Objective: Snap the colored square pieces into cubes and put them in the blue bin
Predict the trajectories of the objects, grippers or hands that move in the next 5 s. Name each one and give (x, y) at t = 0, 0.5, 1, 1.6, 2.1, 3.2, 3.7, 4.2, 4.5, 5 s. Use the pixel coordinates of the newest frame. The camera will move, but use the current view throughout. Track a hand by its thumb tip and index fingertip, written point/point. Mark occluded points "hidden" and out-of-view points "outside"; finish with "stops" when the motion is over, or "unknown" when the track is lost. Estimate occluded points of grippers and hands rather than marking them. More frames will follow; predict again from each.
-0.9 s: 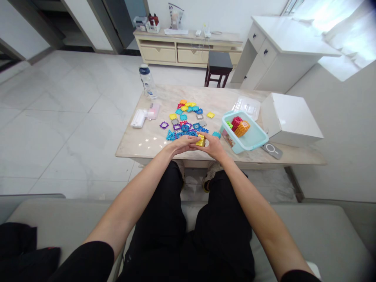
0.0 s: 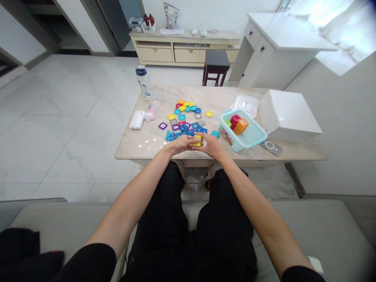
stack of yellow square pieces: (198, 141) (198, 139) (210, 142) (208, 145) stops
left hand: (201, 141)/(200, 143) (201, 138)/(199, 141) (189, 137)/(187, 141) (188, 142)/(187, 144) (188, 142)/(188, 144) (204, 143)/(202, 146) unknown
right hand: (192, 148)/(192, 135) (194, 146)/(193, 133) (208, 147)/(209, 139) (207, 150)/(207, 144) (207, 150)/(208, 143) unknown

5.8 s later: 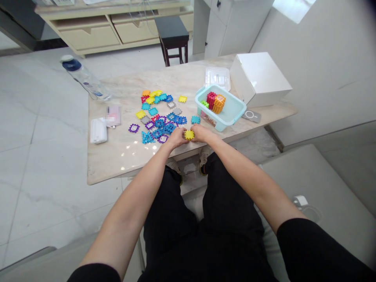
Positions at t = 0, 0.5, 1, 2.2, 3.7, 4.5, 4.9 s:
left hand: (188, 143)/(188, 135) (188, 142)/(188, 135) (188, 143)/(187, 134) (190, 142)/(188, 138) (177, 140)/(176, 134) (178, 142)/(176, 135) (181, 142)/(179, 132)

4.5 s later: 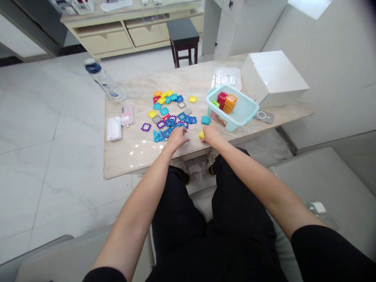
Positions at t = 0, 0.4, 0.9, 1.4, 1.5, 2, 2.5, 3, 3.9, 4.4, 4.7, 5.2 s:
stack of yellow square pieces: (202, 135) (203, 131) (198, 123) (196, 124) (197, 124) (196, 124) (196, 125) (195, 125) (203, 131) stops
left hand: (188, 140)/(186, 133) (191, 140)/(189, 131) (203, 133)/(200, 116) (203, 130)/(197, 118) (203, 130)/(198, 118) (203, 131)/(199, 117) (201, 134)/(198, 118) (200, 132)/(197, 120) (187, 133)/(182, 120) (182, 129)/(182, 123) (182, 130)/(182, 126) (182, 131)/(182, 129)
right hand: (202, 141)/(203, 132) (203, 138)/(206, 132) (192, 126)/(197, 128) (194, 118)/(194, 124) (194, 119)/(194, 125) (193, 123)/(195, 126) (193, 124)/(193, 128) (193, 125)/(192, 128) (200, 136)/(202, 130) stops

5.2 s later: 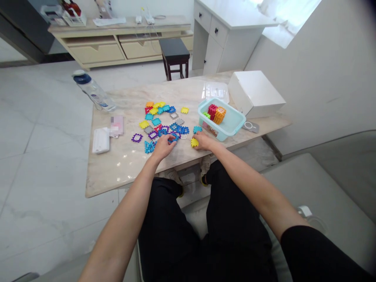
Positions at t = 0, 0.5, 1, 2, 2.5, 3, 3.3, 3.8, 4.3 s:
yellow square piece: (144, 125) (144, 125) (144, 125) (144, 125) (144, 125) (144, 125) (144, 125) (143, 128) (174, 135)
left hand: (175, 142)/(175, 140) (181, 146)/(181, 143) (191, 151)/(187, 151) (193, 149)/(190, 150) (192, 149)/(189, 151) (177, 151)/(176, 151) (147, 136)/(148, 133) (143, 131)/(141, 124) (172, 133)/(169, 134)
right hand: (196, 148)/(193, 140) (199, 153)/(200, 138) (199, 151)/(200, 145) (196, 151)/(197, 145) (196, 150)/(198, 145) (205, 154)/(206, 152) (198, 144)/(203, 147) (195, 143)/(201, 145) (188, 137)/(186, 135)

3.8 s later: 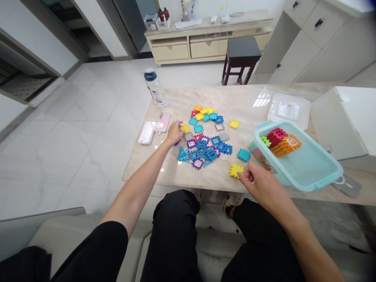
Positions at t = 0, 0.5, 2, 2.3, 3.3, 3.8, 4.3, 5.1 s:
yellow square piece: (185, 128) (217, 156) (238, 166) (238, 166) (236, 164) (237, 164) (242, 170) hidden
left hand: (184, 131)/(184, 124) (216, 153)/(212, 152) (218, 164)/(221, 156) (217, 164)/(221, 157) (217, 165)/(221, 156) (218, 166)/(221, 160) (206, 169)/(208, 164) (179, 234)/(180, 226)
right hand: (239, 173)/(247, 179) (236, 168)/(232, 159) (236, 174)/(238, 163) (236, 175)/(238, 165) (234, 173)/(234, 162) (237, 176)/(235, 158) (249, 175)/(246, 162) (233, 210)/(229, 195)

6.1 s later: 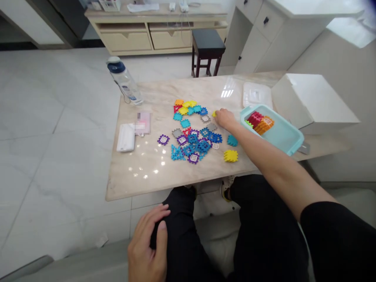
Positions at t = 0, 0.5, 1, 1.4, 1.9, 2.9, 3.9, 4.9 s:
yellow square piece: (215, 114) (219, 120) (221, 195) (214, 182) (234, 146) (229, 151) stops
left hand: (163, 225)/(170, 215) (174, 225)/(182, 217) (225, 189)/(217, 193) (213, 183)/(207, 183) (204, 186)/(194, 176) (205, 189)/(199, 181) stops
right hand: (217, 118)/(217, 116) (222, 121)/(220, 125) (227, 191)/(219, 191) (216, 189)/(211, 172) (234, 155)/(232, 144) (231, 160)/(229, 149) stops

